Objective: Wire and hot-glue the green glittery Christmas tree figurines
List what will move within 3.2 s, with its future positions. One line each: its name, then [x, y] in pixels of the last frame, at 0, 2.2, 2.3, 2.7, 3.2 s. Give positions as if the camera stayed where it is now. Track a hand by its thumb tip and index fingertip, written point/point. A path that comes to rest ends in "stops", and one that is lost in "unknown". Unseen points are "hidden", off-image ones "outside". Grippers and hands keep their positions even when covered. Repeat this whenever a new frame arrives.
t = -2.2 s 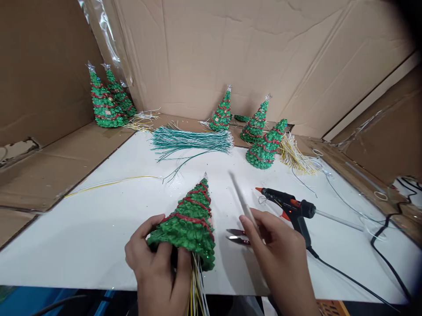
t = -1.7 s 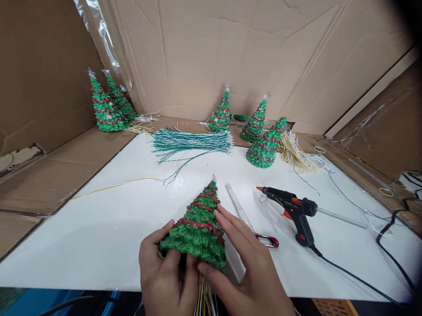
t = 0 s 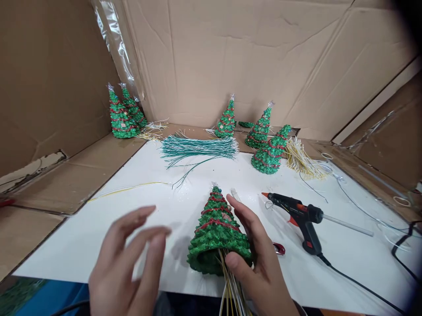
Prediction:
yellow and white wire pair: hidden [333, 226] [331, 220] [325, 218] [323, 188]
right hand: [224, 251]/[233, 204] [264, 212]/[250, 218] [252, 211]/[238, 221] [245, 212]/[234, 221] [237, 213]/[228, 225]

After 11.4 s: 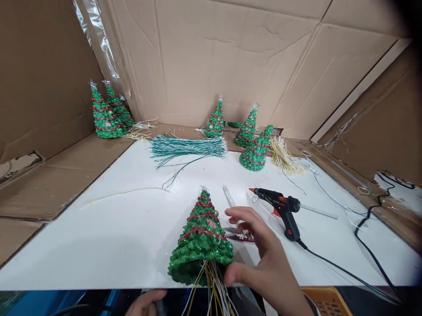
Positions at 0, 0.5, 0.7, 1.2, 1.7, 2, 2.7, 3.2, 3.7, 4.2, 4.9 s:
green glittery Christmas tree figurine: [202, 239] [201, 238] [202, 237] [202, 236] [203, 236] [203, 236] [203, 236] [204, 235] [207, 235] stops
black and orange hot glue gun: [282, 205] [282, 205] [277, 204] [301, 265] [295, 265] [293, 265] [292, 265] [284, 213] [282, 216] [282, 216] [263, 197]
right hand: [217, 266]/[226, 217] [266, 209]/[276, 206] [266, 209]/[271, 219] [266, 234]/[280, 264] [267, 236]/[287, 268] [268, 237]/[290, 269] [270, 242]/[286, 269] [273, 214]/[279, 227] unknown

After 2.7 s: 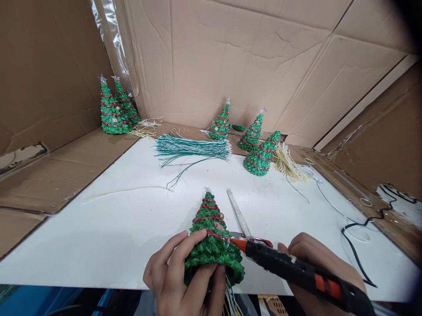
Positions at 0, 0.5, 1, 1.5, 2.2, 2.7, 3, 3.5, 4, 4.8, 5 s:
green glittery Christmas tree figurine: [211, 239] [212, 238] [214, 238] [216, 238] [218, 239] [219, 239] [219, 239] [221, 237] stops
black and orange hot glue gun: [305, 275] [291, 219] [291, 223] [291, 223] [270, 202] [274, 196] stops
left hand: [209, 255]/[218, 267] [211, 257]/[218, 265] [213, 259]/[219, 267] [211, 258]/[219, 267] [211, 258]/[218, 265] [211, 257]/[218, 266] [214, 260]/[220, 263] [214, 259]/[221, 253] [218, 259]/[220, 252] [218, 257]/[218, 256] [218, 256]/[219, 260]
right hand: [277, 249]/[292, 278] [277, 220]/[282, 233] unknown

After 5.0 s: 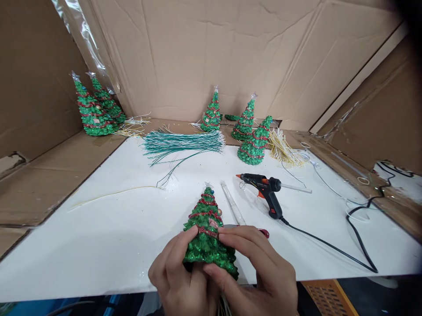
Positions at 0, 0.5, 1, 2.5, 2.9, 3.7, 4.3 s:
left hand: [209, 254]/[211, 257] [207, 248]/[211, 241] [199, 245]/[206, 232] [199, 245]/[191, 229] [198, 246]/[189, 229] [203, 246]/[191, 230] [208, 248]/[191, 231]
right hand: [216, 255]/[221, 241] [213, 256]/[223, 237] [213, 254]/[222, 248] [201, 253]/[215, 254] stops

